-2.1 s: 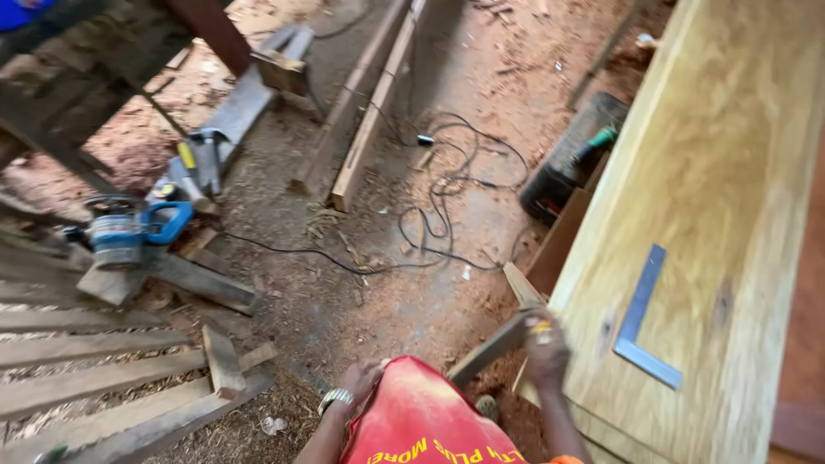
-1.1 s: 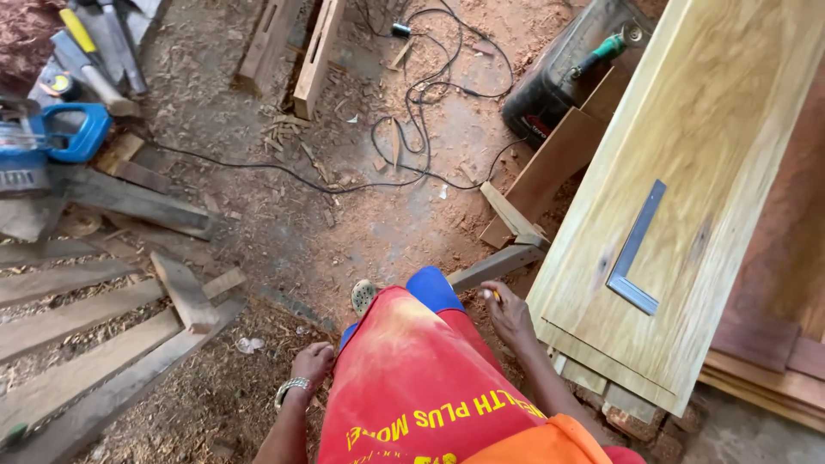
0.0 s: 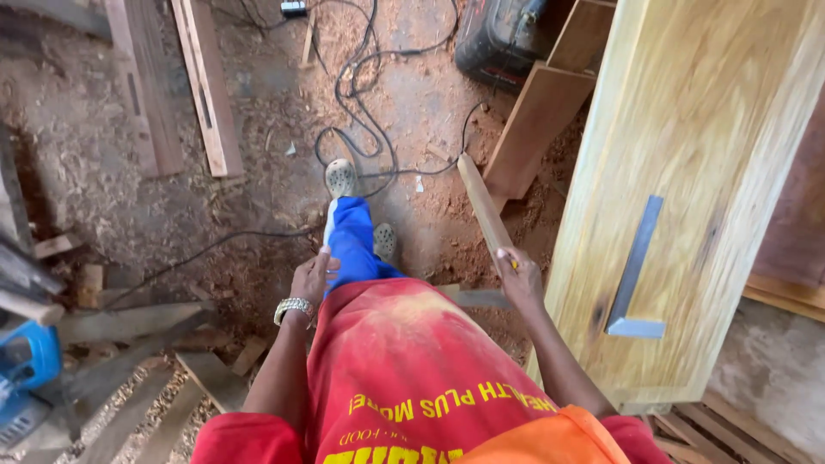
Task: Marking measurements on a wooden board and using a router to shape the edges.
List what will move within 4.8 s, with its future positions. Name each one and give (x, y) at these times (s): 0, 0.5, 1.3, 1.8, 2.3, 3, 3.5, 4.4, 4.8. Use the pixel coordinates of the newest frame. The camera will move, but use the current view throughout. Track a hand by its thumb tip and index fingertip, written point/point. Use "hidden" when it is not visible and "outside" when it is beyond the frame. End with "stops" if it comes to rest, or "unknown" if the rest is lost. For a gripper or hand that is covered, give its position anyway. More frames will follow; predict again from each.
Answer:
yellow pencil: (513, 263) (518, 213) hidden hidden hidden hidden (438, 205) hidden hidden
stack of brown wooden boards: (536, 122) (536, 122) hidden hidden (451, 116) (469, 145) (407, 160) (593, 188) (759, 306)
left hand: (326, 249)/(337, 263) (418, 86)/(412, 83) (521, 26)/(525, 19) (513, 49)/(517, 45) (474, 59)/(471, 59) (465, 134)/(459, 126) (371, 167)/(380, 156) (819, 194)/(749, 164) outside
right hand: (500, 252)/(496, 251) (504, 204)/(498, 207) (472, 216)/(468, 227) (465, 183)/(460, 190) (476, 152)/(470, 161) (486, 167)/(469, 181) (463, 180)/(433, 176) (526, 257)/(487, 269) (609, 306)/(616, 294)

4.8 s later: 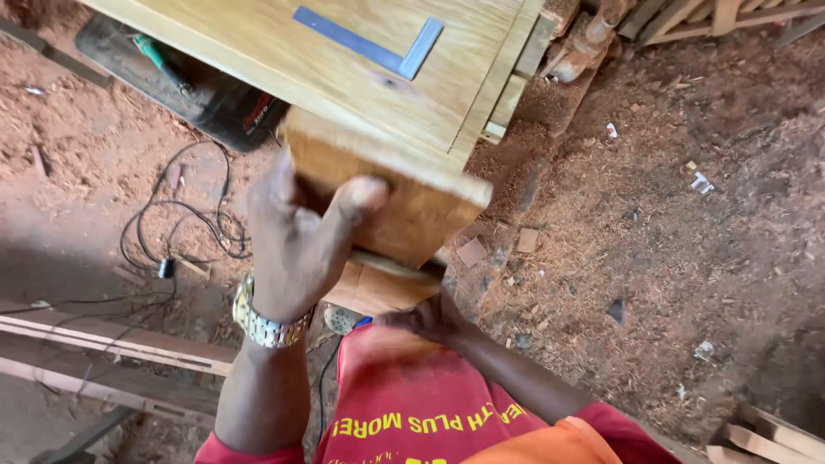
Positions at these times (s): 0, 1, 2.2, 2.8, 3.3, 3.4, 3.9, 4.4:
metal try square: (361, 46) (361, 46) (497, 248) (518, 224) (424, 272) (424, 278) (381, 263) (453, 179)
yellow pencil: hidden hidden (507, 307) (532, 279) (492, 290) (495, 289) (551, 172) (539, 95)
stack of brown wooden boards: (384, 245) (223, 259) (297, 161) (280, 96) stops
left hand: (373, 189)/(351, 159) (246, 306)/(271, 303) (263, 117)/(247, 153) (357, 238)/(354, 232) (459, 306)/(463, 293) (459, 307)/(464, 292) (403, 303)/(402, 291) (456, 228)/(434, 221)
right hand: (389, 326)/(400, 286) (293, 242)/(296, 217) (486, 307)/(500, 307) (505, 277)/(507, 278) (476, 317)/(470, 302) (481, 315)/(473, 300) (525, 180)/(523, 184) (520, 107)/(520, 108)

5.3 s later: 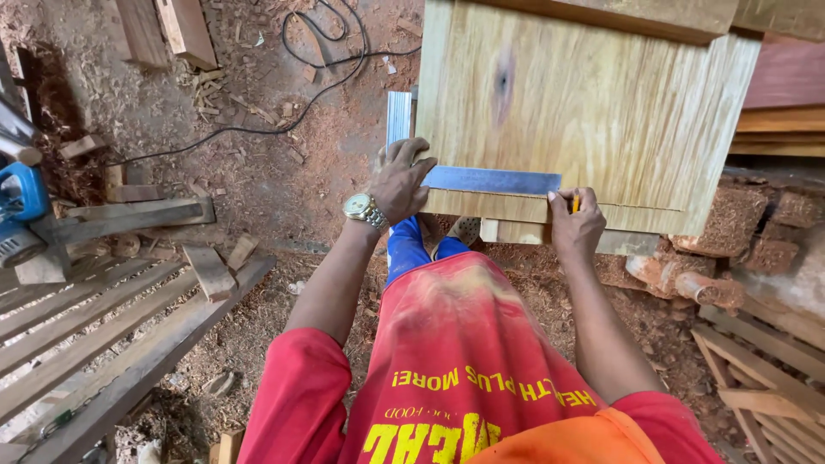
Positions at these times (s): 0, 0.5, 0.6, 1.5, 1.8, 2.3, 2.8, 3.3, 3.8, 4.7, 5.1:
metal try square: (480, 180) (481, 185) (481, 187) (449, 221) (365, 211) (292, 197) (314, 182) (427, 167) (509, 154) (513, 150) (515, 156)
yellow pencil: (575, 204) (578, 198) (579, 195) (551, 191) (459, 137) (334, 113) (391, 120) (538, 187) (617, 170) (609, 180) (615, 183)
left hand: (422, 190)/(434, 162) (426, 203)/(434, 174) (431, 205)/(432, 179) (407, 252)/(399, 224) (336, 255)/(310, 237) (286, 243)/(276, 240) (281, 227)/(274, 208) (372, 175)/(371, 153) (435, 165)/(448, 140) (444, 157)/(459, 136) (444, 161)/(461, 141)
right hand: (556, 195)/(564, 200) (557, 193)/(565, 199) (558, 192)/(564, 196) (529, 190)/(529, 190) (440, 148)/(446, 154) (313, 123)/(325, 134) (365, 128)/(369, 121) (516, 183)/(520, 178) (596, 164)/(599, 155) (600, 177)/(606, 166) (605, 178)/(607, 169)

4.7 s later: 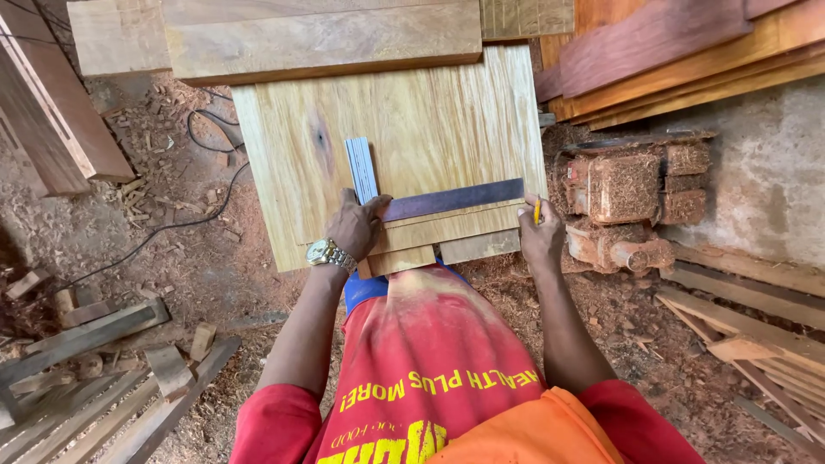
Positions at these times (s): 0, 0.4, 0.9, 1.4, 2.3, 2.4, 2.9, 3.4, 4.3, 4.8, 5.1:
metal try square: (441, 201) (444, 206) (447, 206) (449, 206) (451, 209) (451, 208) (450, 220) (435, 228) (448, 234) stops
yellow pencil: (536, 210) (542, 212) (547, 214) (547, 215) (546, 214) (546, 214) (554, 220) (545, 219) (553, 234) stops
left hand: (376, 221)/(386, 198) (377, 225)/(389, 203) (381, 222)/(393, 201) (382, 224)/(393, 201) (384, 224)/(396, 202) (384, 223)/(396, 201) (395, 247)/(395, 211) (380, 244)/(375, 246) (388, 240)/(392, 253) stops
right hand: (527, 209)/(531, 198) (532, 209)/(532, 200) (536, 215)/(537, 206) (532, 211)/(536, 210) (528, 207)/(541, 212) (528, 208)/(540, 213) (534, 214)/(544, 218) (532, 216)/(537, 218) (536, 230)/(539, 221) stops

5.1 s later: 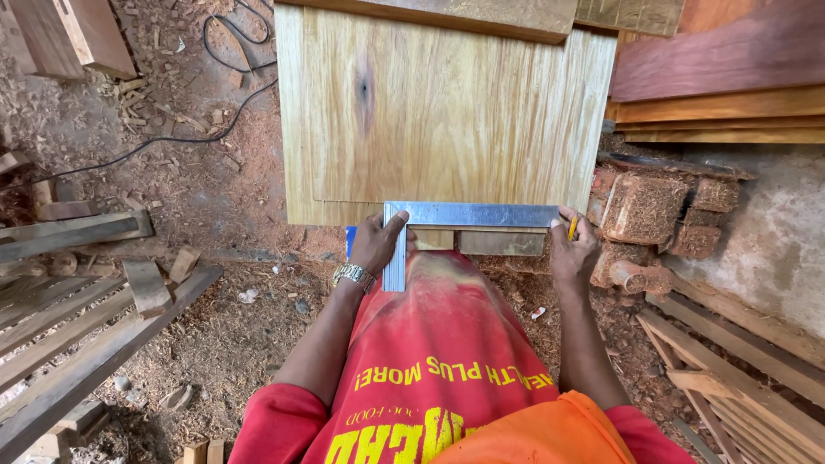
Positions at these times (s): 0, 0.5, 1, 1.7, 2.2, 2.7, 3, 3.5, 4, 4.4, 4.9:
metal try square: (464, 214) (468, 203) (471, 189) (470, 181) (457, 190) (421, 200) (418, 217) (443, 216) (445, 215) (449, 195) (449, 191)
yellow pencil: (572, 228) (595, 213) (584, 202) (576, 203) (562, 192) (494, 157) (537, 189) (577, 216) (579, 215) (584, 209) (563, 195)
left hand: (404, 213)/(405, 223) (383, 218)/(397, 194) (404, 171)/(388, 169) (400, 166)/(382, 176) (391, 182)/(383, 188) (367, 193)/(362, 203) (340, 227)/(351, 226) (358, 200)/(358, 211) (352, 197)/(335, 163) (365, 202)/(365, 201) (375, 197)/(381, 211)
right hand: (557, 223)/(563, 209) (572, 217)/(570, 208) (568, 205)/(569, 194) (563, 202)/(567, 195) (544, 188)/(550, 182) (474, 154)/(475, 149) (524, 185)/(529, 173) (553, 208)/(559, 196) (553, 213)/(560, 196) (556, 209)/(561, 195) (543, 199)/(549, 185)

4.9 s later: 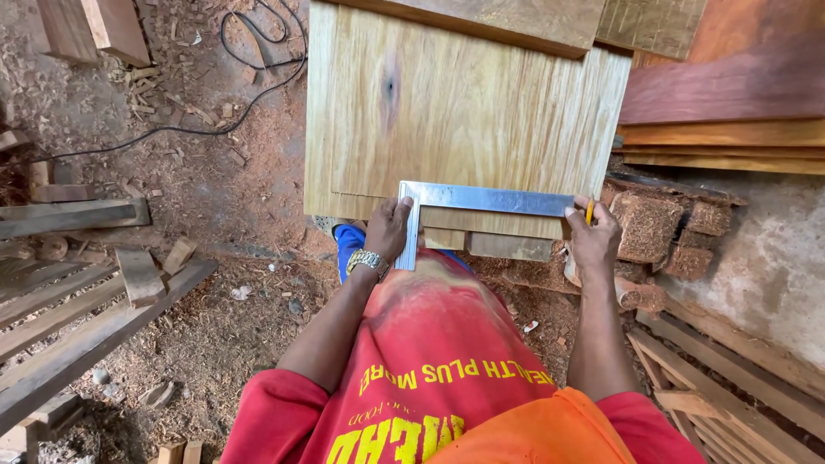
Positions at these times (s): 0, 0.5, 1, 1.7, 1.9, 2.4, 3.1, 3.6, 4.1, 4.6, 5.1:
metal try square: (480, 198) (480, 199) (483, 180) (478, 186) (476, 209) (477, 214) (480, 214) stops
yellow pencil: (589, 211) (585, 218) (587, 190) (587, 199) (583, 217) (585, 225) (589, 227) (590, 226) (586, 225) stops
left hand: (408, 199)/(411, 213) (410, 206)/(414, 215) (400, 162)/(405, 161) (410, 153)/(403, 167) (413, 180)/(395, 191) (413, 189)/(394, 172) (417, 191)/(398, 177) (431, 194)/(402, 177) stops
right hand: (570, 213)/(576, 200) (564, 222)/(576, 201) (569, 185)/(571, 185) (570, 198)/(573, 195) (571, 215)/(575, 214) (569, 221)/(575, 217) stops

